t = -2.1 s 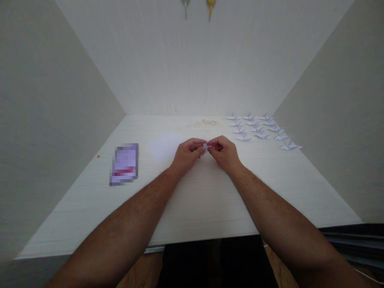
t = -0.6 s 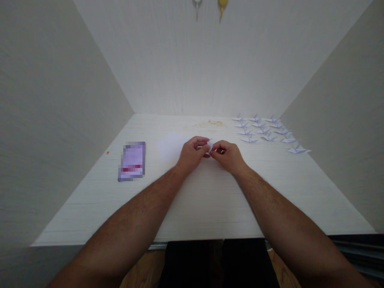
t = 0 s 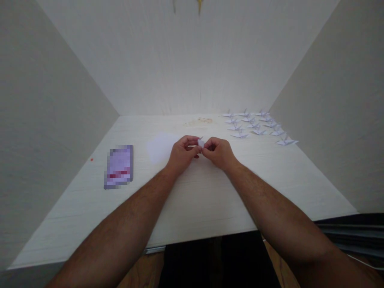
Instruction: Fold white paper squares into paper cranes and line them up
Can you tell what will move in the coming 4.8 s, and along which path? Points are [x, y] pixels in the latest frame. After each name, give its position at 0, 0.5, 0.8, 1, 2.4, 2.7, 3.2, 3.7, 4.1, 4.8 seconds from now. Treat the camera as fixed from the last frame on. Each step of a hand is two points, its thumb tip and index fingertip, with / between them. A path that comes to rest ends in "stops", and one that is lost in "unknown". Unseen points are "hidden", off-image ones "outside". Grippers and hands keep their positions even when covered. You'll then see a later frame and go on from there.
left hand: [203, 148]/[200, 140] [204, 147]/[198, 141] [203, 147]/[198, 140] [203, 147]/[198, 140] [205, 148]/[205, 144] [204, 148]/[205, 146] [204, 149]/[205, 145] [202, 147]/[205, 144] [202, 148]/[204, 144] [198, 144]/[201, 141]
right hand: [202, 149]/[206, 151] [199, 149]/[203, 146] [199, 149]/[202, 147] [199, 150]/[201, 148] [208, 144]/[206, 143] [209, 144]/[206, 144] [208, 145]/[207, 143] [207, 146]/[208, 145] [208, 146]/[207, 146] [211, 145]/[206, 140]

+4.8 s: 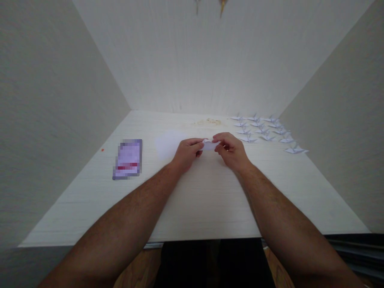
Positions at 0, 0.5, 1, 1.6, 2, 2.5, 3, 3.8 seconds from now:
left hand: [206, 144]/[209, 142] [205, 143]/[209, 142] [210, 150]/[209, 144] [210, 148]/[207, 150] [209, 149]/[207, 150] [209, 148]/[205, 139] [208, 146]/[205, 142] [209, 144]/[203, 142]
right hand: [219, 146]/[214, 141] [215, 151]/[210, 150] [213, 148]/[211, 147] [213, 150]/[217, 149] [213, 153]/[219, 150] [212, 151]/[215, 138] [213, 148]/[213, 145] [213, 147]/[217, 145]

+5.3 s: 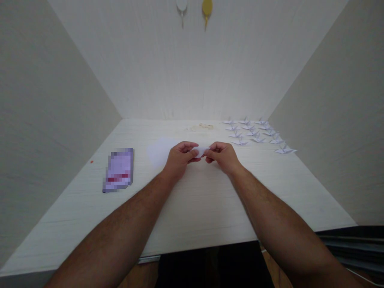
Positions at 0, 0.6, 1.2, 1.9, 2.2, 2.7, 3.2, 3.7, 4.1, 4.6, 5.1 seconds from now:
left hand: [201, 151]/[196, 146] [200, 150]/[195, 146] [201, 151]/[195, 149] [200, 150]/[195, 148] [200, 149]/[195, 148] [202, 153]/[197, 146] [202, 154]/[198, 146] [202, 154]/[198, 147] [202, 154]/[198, 146] [204, 151]/[201, 146] [208, 152]/[204, 154]

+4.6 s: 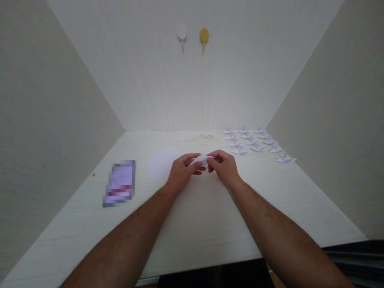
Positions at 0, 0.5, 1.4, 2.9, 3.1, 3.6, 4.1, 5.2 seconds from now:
left hand: [205, 163]/[201, 157] [209, 164]/[205, 166] [204, 162]/[200, 161] [204, 163]/[198, 166] [205, 163]/[199, 167] [206, 167]/[200, 169] [206, 168]/[202, 169] [199, 157]/[203, 167]

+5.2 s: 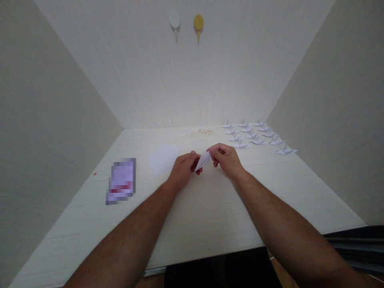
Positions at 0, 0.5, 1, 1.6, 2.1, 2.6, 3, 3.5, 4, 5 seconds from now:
left hand: [199, 152]/[204, 162] [202, 158]/[195, 150] [203, 159]/[199, 152] [203, 161]/[201, 158] [202, 161]/[199, 159] [203, 156]/[200, 159] [204, 156]/[201, 159] [204, 157]/[201, 161] [203, 159]/[201, 162] [203, 157]/[201, 155]
right hand: [209, 149]/[208, 153] [205, 155]/[208, 147] [205, 157]/[206, 154] [205, 161]/[205, 159] [206, 162]/[205, 160] [206, 159]/[207, 156] [204, 157]/[207, 158] [204, 157]/[207, 160] [204, 159]/[206, 162] [205, 156]/[208, 158]

